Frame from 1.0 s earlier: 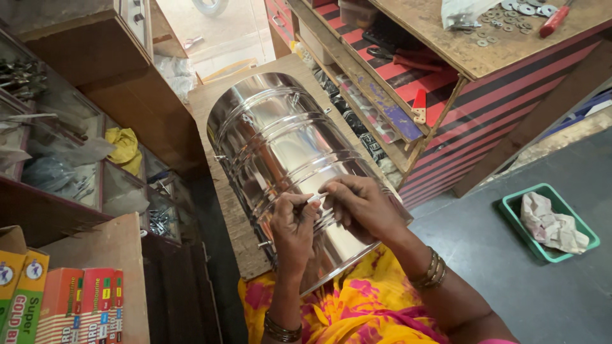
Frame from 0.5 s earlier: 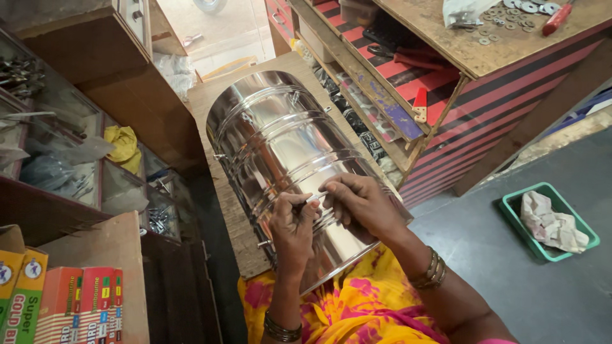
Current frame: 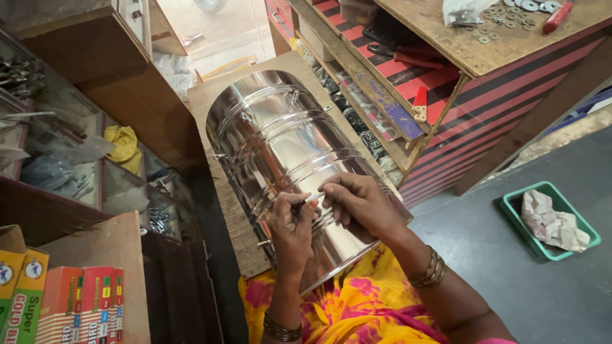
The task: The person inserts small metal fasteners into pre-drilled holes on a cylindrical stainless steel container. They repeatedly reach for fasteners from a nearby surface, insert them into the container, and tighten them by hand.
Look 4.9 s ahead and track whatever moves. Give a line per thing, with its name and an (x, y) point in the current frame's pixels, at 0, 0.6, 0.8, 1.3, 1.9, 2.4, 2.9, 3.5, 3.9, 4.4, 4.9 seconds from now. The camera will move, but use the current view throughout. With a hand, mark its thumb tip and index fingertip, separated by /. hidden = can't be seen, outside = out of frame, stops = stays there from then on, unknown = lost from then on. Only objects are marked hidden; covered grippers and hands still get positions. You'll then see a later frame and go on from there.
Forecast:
small metal bolt: (316, 196) (293, 191) (283, 195) (287, 207) hidden hidden hidden hidden hidden hidden hidden
left hand: (315, 201)/(310, 200) (290, 198)/(290, 197) (276, 203)/(277, 202) (287, 208)/(279, 205) (301, 195)/(289, 189) (304, 197)/(290, 192) (306, 196)/(297, 191) (307, 195)/(299, 190) (311, 197)/(302, 191) (307, 196)/(296, 187) (299, 193)/(286, 190)
right hand: (329, 188)/(322, 189) (335, 180)/(327, 173) (332, 174)/(324, 169) (327, 174)/(321, 170) (328, 175)/(321, 170) (327, 177)/(321, 173) (327, 178)/(321, 175) (327, 179)/(321, 176) (328, 180)/(323, 177) (326, 180)/(320, 179) (323, 180)/(317, 178)

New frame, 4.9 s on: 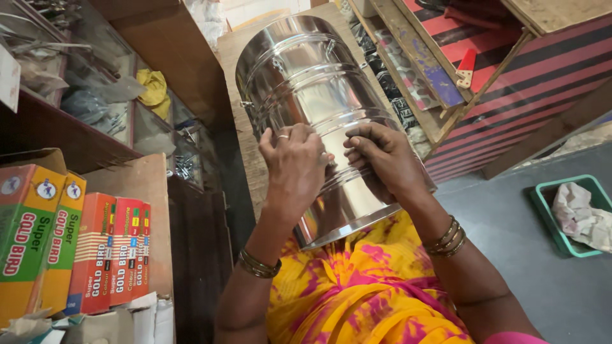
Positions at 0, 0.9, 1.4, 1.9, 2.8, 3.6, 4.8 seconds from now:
small metal bolt: hidden (305, 156) (381, 181) (382, 183) hidden hidden hidden
red-handled screwdriver: hidden hidden outside outside (434, 94) (303, 114) (297, 111)
left hand: (329, 148)/(317, 143) (294, 156)/(311, 165) (392, 186)/(378, 178) (392, 189)/(379, 183) (392, 187)/(371, 184) (393, 187)/(373, 184) (401, 190)/(382, 182)
right hand: (355, 139)/(349, 137) (381, 135)/(387, 107) outside outside (443, 107)/(432, 89) (320, 104)/(301, 76) (226, 33)/(236, 32)

